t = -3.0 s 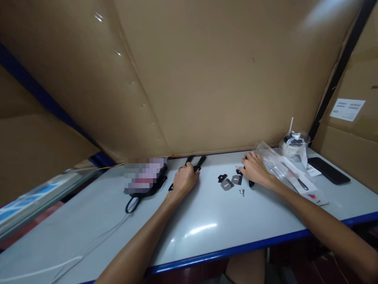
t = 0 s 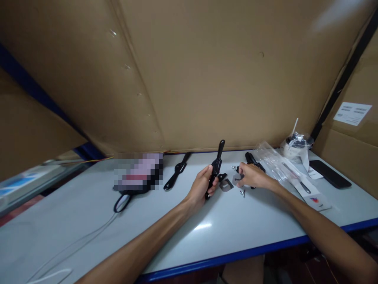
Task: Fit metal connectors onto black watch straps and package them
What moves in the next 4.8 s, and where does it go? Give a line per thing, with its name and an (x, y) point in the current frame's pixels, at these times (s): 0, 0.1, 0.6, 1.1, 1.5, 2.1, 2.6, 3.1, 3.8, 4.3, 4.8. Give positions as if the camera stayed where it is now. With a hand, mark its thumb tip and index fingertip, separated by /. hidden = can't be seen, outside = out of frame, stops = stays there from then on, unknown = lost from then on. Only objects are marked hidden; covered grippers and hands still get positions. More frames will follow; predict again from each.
black strap with wide centre: (216, 166) (215, 166) (218, 167) (220, 168) (224, 171) (222, 170) (222, 171) stops
slotted silver metal plate: (237, 180) (239, 178) (231, 172) (229, 171) (223, 171) stops
small black cap plate: (239, 169) (239, 169) (239, 169) (239, 169) (239, 169) (239, 169) (240, 169) (238, 162) (225, 173) stops
left hand: (217, 163)/(214, 173) (216, 163)/(214, 173) (218, 167)/(218, 176) (219, 164)/(218, 179) (228, 171)/(223, 180) (224, 170)/(218, 179) (224, 170)/(218, 179) (224, 172)/(219, 181) (225, 170)/(222, 181) (226, 171)/(221, 180) (226, 172)/(224, 180)
right hand: (238, 186)/(238, 175) (239, 185)/(239, 174) (231, 173)/(237, 176) (228, 170)/(234, 176) (229, 172)/(230, 175) (242, 158)/(241, 164) (239, 169)/(242, 168) (241, 165)/(243, 167) (225, 174)/(232, 183) (228, 167)/(234, 174) (228, 173)/(231, 179)

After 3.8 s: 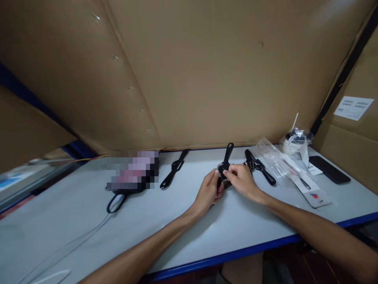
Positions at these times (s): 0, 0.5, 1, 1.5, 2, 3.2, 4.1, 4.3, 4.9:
black strap with wide centre: (223, 169) (222, 167) (224, 168) (223, 168) (229, 170) (223, 164) (219, 164) (220, 164) (228, 176)
small black cap plate: (223, 170) (221, 168) (223, 169) (222, 168) (227, 171) (222, 166) (216, 165) (218, 165) (223, 174)
small silver screw: hidden hidden hidden hidden hidden hidden (232, 161) (235, 163) (227, 171)
left hand: (224, 167)/(221, 179) (224, 168)/(220, 178) (225, 169)/(223, 178) (225, 169)/(224, 178) (230, 172)/(230, 182) (224, 167)/(222, 182) (220, 163)/(218, 178) (223, 164)/(220, 179) (227, 175)/(226, 188)
right hand: (224, 171)/(231, 180) (226, 164)/(233, 171) (227, 170)/(230, 176) (226, 166)/(228, 171) (225, 168)/(230, 173) (225, 168)/(229, 172) (231, 165)/(232, 166) (236, 164)/(236, 166) (226, 168)/(227, 171)

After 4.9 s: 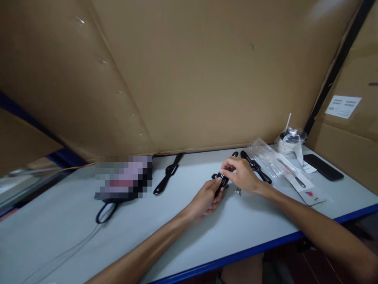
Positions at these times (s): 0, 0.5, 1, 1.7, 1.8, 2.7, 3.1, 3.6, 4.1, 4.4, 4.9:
right hand: (221, 170)/(223, 173) (220, 174)/(221, 179) (223, 176)/(220, 177) (223, 173)/(220, 179) (223, 173)/(221, 178) (221, 170)/(227, 178) (221, 169)/(227, 179) (221, 171)/(228, 181) stops

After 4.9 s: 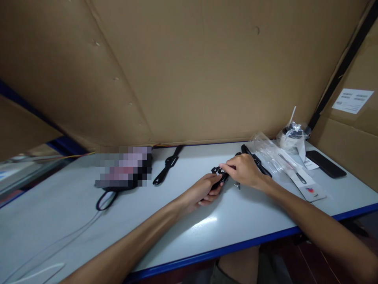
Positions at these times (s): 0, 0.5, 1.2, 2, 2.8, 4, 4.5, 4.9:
black strap with wide centre: (223, 176) (222, 175) (226, 173) (226, 175) (218, 160) stops
small black cap plate: (217, 171) (216, 171) (218, 170) (219, 171) (214, 161) stops
small silver screw: (219, 170) (219, 170) (220, 171) (222, 170) (212, 161) hidden hidden (212, 161)
left hand: (222, 174)/(220, 185) (222, 175)/(219, 185) (224, 175)/(220, 186) (224, 175)/(221, 186) (220, 163)/(217, 174) (215, 166)/(216, 175) (214, 171)/(215, 175) (218, 163)/(217, 175)
right hand: (219, 164)/(229, 176) (219, 163)/(227, 176) (232, 163)/(224, 164) (233, 165)/(226, 170) (220, 165)/(222, 165) (223, 159)/(226, 165) (220, 163)/(221, 176) (231, 145)/(232, 161)

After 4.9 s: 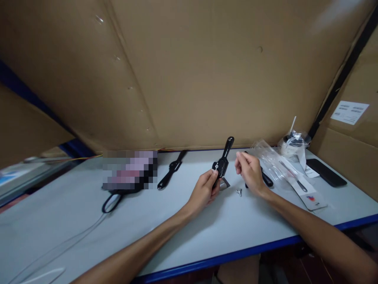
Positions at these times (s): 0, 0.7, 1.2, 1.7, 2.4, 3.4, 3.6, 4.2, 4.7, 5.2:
black strap with wide centre: (222, 166) (227, 168) (251, 163) (240, 164) (239, 166) (237, 160) stops
black strap with wide centre: (174, 166) (174, 166) (174, 166) (174, 166) (174, 165) (203, 160) (202, 159) (204, 158) (207, 160) (214, 163)
slotted silver metal plate: (224, 184) (224, 184) (224, 184) (224, 184) (224, 184) hidden hidden (226, 184) (229, 185) (223, 171)
small black cap plate: (219, 166) (223, 169) (247, 165) (242, 165) (236, 165) hidden hidden hidden hidden hidden
left hand: (222, 168)/(220, 181) (230, 176)/(226, 183) (211, 163)/(211, 169) (197, 163)/(202, 162) (180, 166)/(179, 160) (205, 159)/(205, 164) (203, 159)/(206, 162) (206, 157)/(203, 165) (208, 160)/(209, 167) (214, 161)/(212, 175)
right hand: (234, 151)/(235, 167) (224, 163)/(229, 172) (246, 148)/(248, 151) (236, 157)/(236, 157) (237, 154)/(237, 154) (216, 180)/(223, 173) (218, 178)/(224, 173) (226, 181)/(228, 178) (228, 192)/(229, 181) (225, 169)/(226, 171)

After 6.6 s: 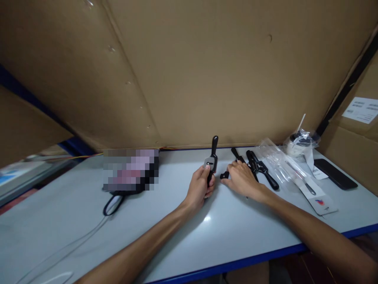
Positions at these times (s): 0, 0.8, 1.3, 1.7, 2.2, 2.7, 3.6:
black strap with wide centre: (211, 163) (226, 173) (228, 171) (228, 171) (229, 170) (226, 168) (229, 173)
slotted silver metal plate: (209, 163) (223, 171) (225, 170) (224, 170) (224, 170) (221, 168) hidden
left hand: (213, 162)/(212, 172) (227, 171)/(224, 181) (231, 174)/(229, 182) (229, 175)/(227, 184) (231, 175)/(227, 184) (228, 171)/(219, 182) (230, 175)/(223, 183)
right hand: (221, 180)/(227, 174) (229, 171)/(233, 167) (227, 168)/(231, 169) (227, 170)/(231, 171) (227, 170)/(231, 171) (239, 155)/(240, 163) (238, 187)/(241, 186)

